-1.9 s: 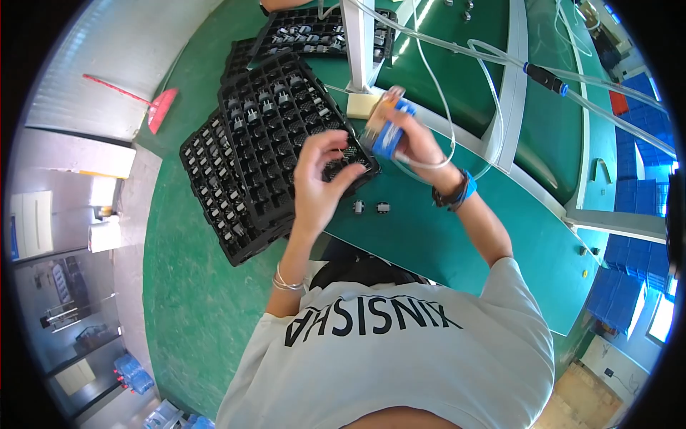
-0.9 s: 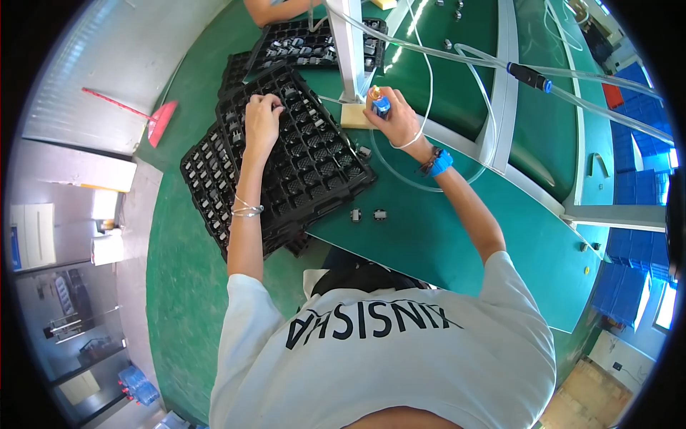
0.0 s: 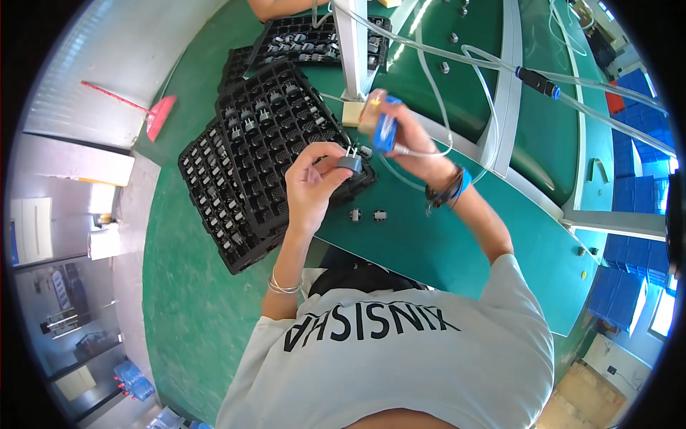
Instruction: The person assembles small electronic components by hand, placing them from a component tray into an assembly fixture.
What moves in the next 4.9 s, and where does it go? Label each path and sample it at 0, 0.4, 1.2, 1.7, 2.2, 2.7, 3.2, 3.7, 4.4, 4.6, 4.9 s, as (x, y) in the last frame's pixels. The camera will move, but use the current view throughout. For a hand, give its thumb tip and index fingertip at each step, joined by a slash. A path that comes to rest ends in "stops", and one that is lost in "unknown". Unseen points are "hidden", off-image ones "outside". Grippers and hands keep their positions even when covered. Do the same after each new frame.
blue and tan plug tester with white cable: (381, 121) (375, 144) (385, 105) (435, 72) (439, 79) (375, 157) (381, 134) (386, 106) (447, 68) (454, 65) (428, 90)
small gray plug adapter: (350, 163) (354, 163) hidden hidden hidden (457, 31) stops
small gray plug adapter: (264, 116) (264, 116) (263, 111) (287, 157) (329, 181) (351, 189) (357, 153) hidden hidden hidden (453, 19)
small gray plug adapter: (249, 125) (249, 125) (249, 125) (249, 125) (249, 125) (249, 125) (249, 125) (250, 122) (308, 172) (338, 183) (347, 181)
left hand: (349, 172)/(338, 152) (352, 171)/(337, 146) (264, 115)/(262, 107) (273, 156)/(282, 144) (335, 192)/(319, 172) (360, 200)/(350, 180) (340, 175)/(326, 152) (251, 126)/(249, 118) (297, 174)/(298, 161) (335, 189)/(327, 168) (347, 190)/(338, 170)
right hand: (388, 101)/(374, 103) (376, 126)/(362, 125) (372, 126)/(386, 91) (422, 72)/(433, 64) (427, 76)/(432, 69) (372, 146)/(353, 147) (381, 123)/(369, 119) (375, 117)/(385, 94) (435, 66)/(445, 60) (445, 64)/(456, 54) (417, 82)/(417, 78)

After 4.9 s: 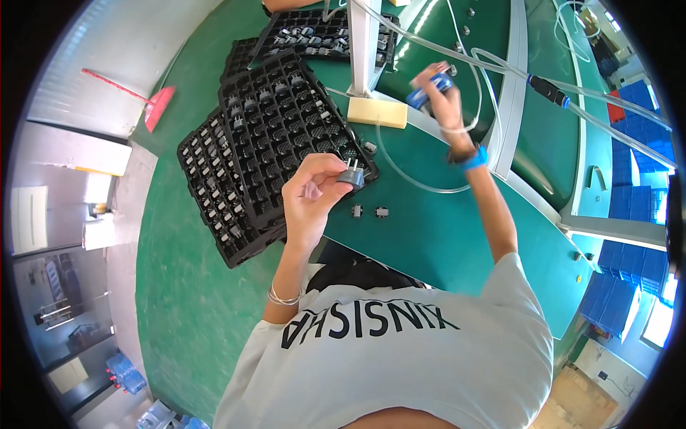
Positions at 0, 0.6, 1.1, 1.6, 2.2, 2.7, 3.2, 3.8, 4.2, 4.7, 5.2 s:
blue and tan plug tester with white cable: (430, 89) (384, 134) (388, 102) (392, 94) (458, 66) (378, 153) (391, 100) (384, 104) (427, 70) (450, 73) (381, 152)
small gray plug adapter: (352, 177) (362, 151) hidden hidden hidden (470, 35) stops
small gray plug adapter: (237, 122) (237, 122) (235, 121) (255, 127) (316, 181) (359, 183) hidden hidden hidden hidden (475, 24)
small gray plug adapter: hidden hidden hidden hidden hidden hidden hidden (227, 98) (246, 124) (338, 162) (364, 176)
left hand: (349, 187)/(340, 166) (334, 168)/(323, 145) (234, 126)/(234, 120) (241, 130)/(248, 120) (312, 186)/(312, 165) (358, 194)/(347, 170) (229, 107)/(227, 98) (227, 102)/(226, 95) (236, 124)/(244, 113) (331, 172)/(322, 151) (361, 185)/(356, 165)
right hand: (420, 81)/(420, 77) (384, 123)/(371, 122) (377, 113)/(388, 91) (380, 98)/(392, 83) (446, 61)/(457, 54) (373, 143)/(354, 145) (379, 108)/(390, 91) (372, 122)/(386, 89) (416, 70)/(428, 62) (439, 65)/(449, 62) (378, 139)/(361, 144)

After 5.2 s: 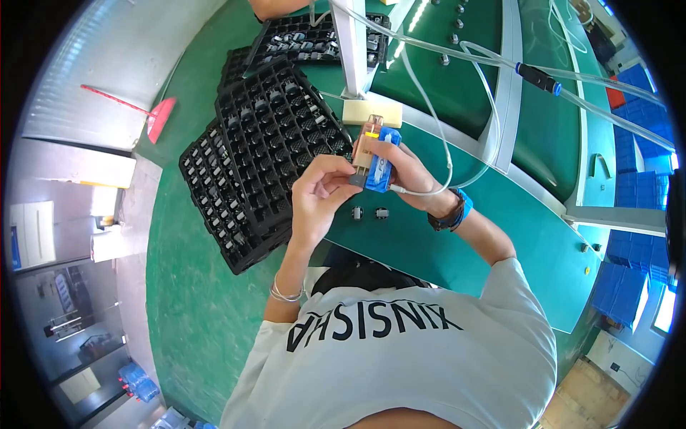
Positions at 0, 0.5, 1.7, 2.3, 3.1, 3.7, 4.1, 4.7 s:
blue and tan plug tester with white cable: (376, 153) (386, 100) (448, 61) (378, 129) (382, 103) (378, 103) (446, 61) (376, 132)
small gray plug adapter: (358, 179) hidden hidden (454, 26) stops
small gray plug adapter: hidden hidden (304, 150) (353, 165) hidden hidden hidden (453, 26)
small gray plug adapter: hidden hidden hidden hidden hidden (275, 85) (310, 162) (350, 171)
left hand: (357, 187)/(351, 168) (258, 122)/(253, 111) (294, 148)/(298, 135) (349, 174)/(343, 156) (270, 101)/(267, 90) (268, 87)/(268, 82) (303, 165)/(307, 148) (348, 183)/(339, 162)
right hand: (372, 141)/(356, 146) (375, 106)/(383, 93) (438, 60)/(447, 52) (384, 111)/(362, 115) (372, 115)/(379, 93) (366, 118)/(379, 89) (434, 60)/(444, 55) (380, 114)/(361, 113)

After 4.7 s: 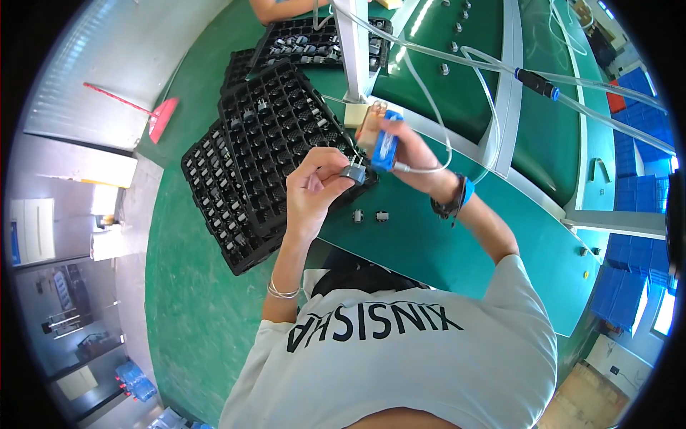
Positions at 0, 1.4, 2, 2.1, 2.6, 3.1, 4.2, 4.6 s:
blue and tan plug tester with white cable: (381, 135) (389, 105) (387, 115) (385, 120) (377, 139) (387, 106) (458, 67) (377, 139)
small gray plug adapter: (355, 173) hidden (369, 130) (366, 136) (360, 160) hidden hidden (461, 23)
small gray plug adapter: (262, 106) (264, 103) (323, 145) (328, 145) (336, 162) (316, 156) (333, 177) (350, 178)
left hand: (352, 184)/(344, 164) (264, 106)/(264, 99) (344, 143)/(326, 134) (359, 153)/(333, 137) (371, 170)/(344, 152) (315, 153)/(320, 145) (336, 183)/(331, 164) (351, 189)/(343, 168)
right hand: (386, 118)/(366, 117) (375, 115)/(387, 96) (390, 107)/(375, 105) (389, 111)/(371, 109) (375, 135)/(356, 138) (380, 113)/(385, 99) (449, 66)/(460, 54) (381, 124)/(363, 123)

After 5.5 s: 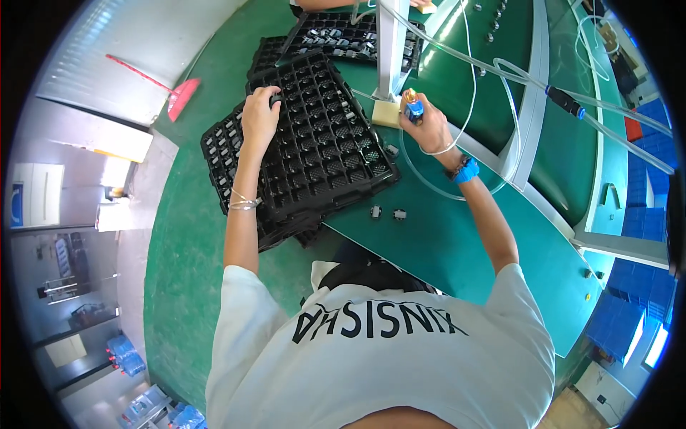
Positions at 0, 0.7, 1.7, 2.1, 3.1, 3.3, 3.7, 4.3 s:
blue and tan plug tester with white cable: (414, 107) (420, 100) (405, 146) (409, 151) (412, 108) (410, 111) (412, 104) (484, 79)
small gray plug adapter: hidden (289, 92) (388, 172) (387, 176) hidden hidden hidden hidden
small gray plug adapter: hidden hidden hidden hidden (258, 103) (256, 102) (269, 120) (354, 180)
left hand: (277, 103)/(278, 90) (283, 94)/(282, 87) (383, 181)/(380, 161) (384, 186)/(380, 166) (259, 107)/(260, 97) (257, 104)/(256, 95) (256, 121)/(263, 110) (356, 192)/(345, 169)
right hand: (403, 116)/(413, 98) (406, 103)/(418, 89) (406, 130)/(386, 134) (405, 141)/(388, 144) (400, 120)/(412, 98) (396, 130)/(411, 96) (399, 109)/(413, 91) (473, 75)/(484, 69)

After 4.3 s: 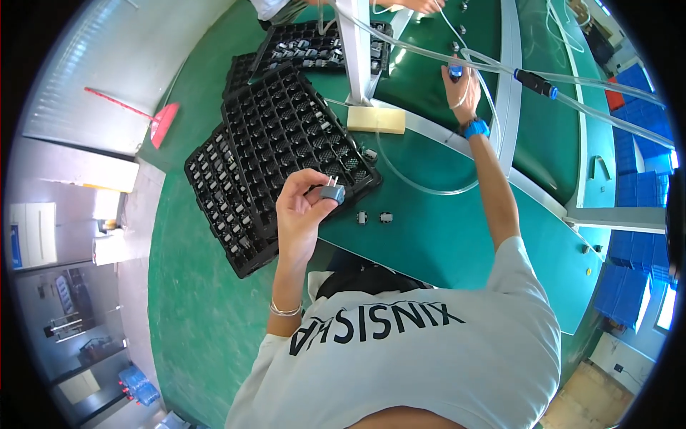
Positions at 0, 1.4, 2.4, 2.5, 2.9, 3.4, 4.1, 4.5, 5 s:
blue and tan plug tester with white cable: (456, 71) (387, 109) (401, 99) (401, 101) (405, 100) (411, 101) (471, 59) (468, 55) (402, 132)
black plastic compartment tray: (295, 147) (295, 148) (243, 273) (252, 256) (263, 228) hidden hidden hidden hidden
small gray plug adapter: (370, 154) (370, 154) (370, 154) (370, 154) (370, 154) (370, 154) (370, 154) (365, 161) (358, 172)
left hand: (336, 204)/(322, 183) (247, 173)/(231, 159) (247, 299)/(242, 299) (254, 282)/(248, 282) (264, 255)/(256, 262) (249, 235)/(239, 229) (369, 197)/(366, 179) (368, 154)/(367, 148) (341, 162)/(359, 155)
right hand: (444, 68)/(454, 60) (378, 116)/(386, 100) (386, 104)/(397, 83) (386, 104)/(397, 84) (390, 103)/(401, 83) (398, 97)/(403, 90) (458, 55)/(467, 50) (458, 54)/(466, 48) (411, 111)/(388, 115)

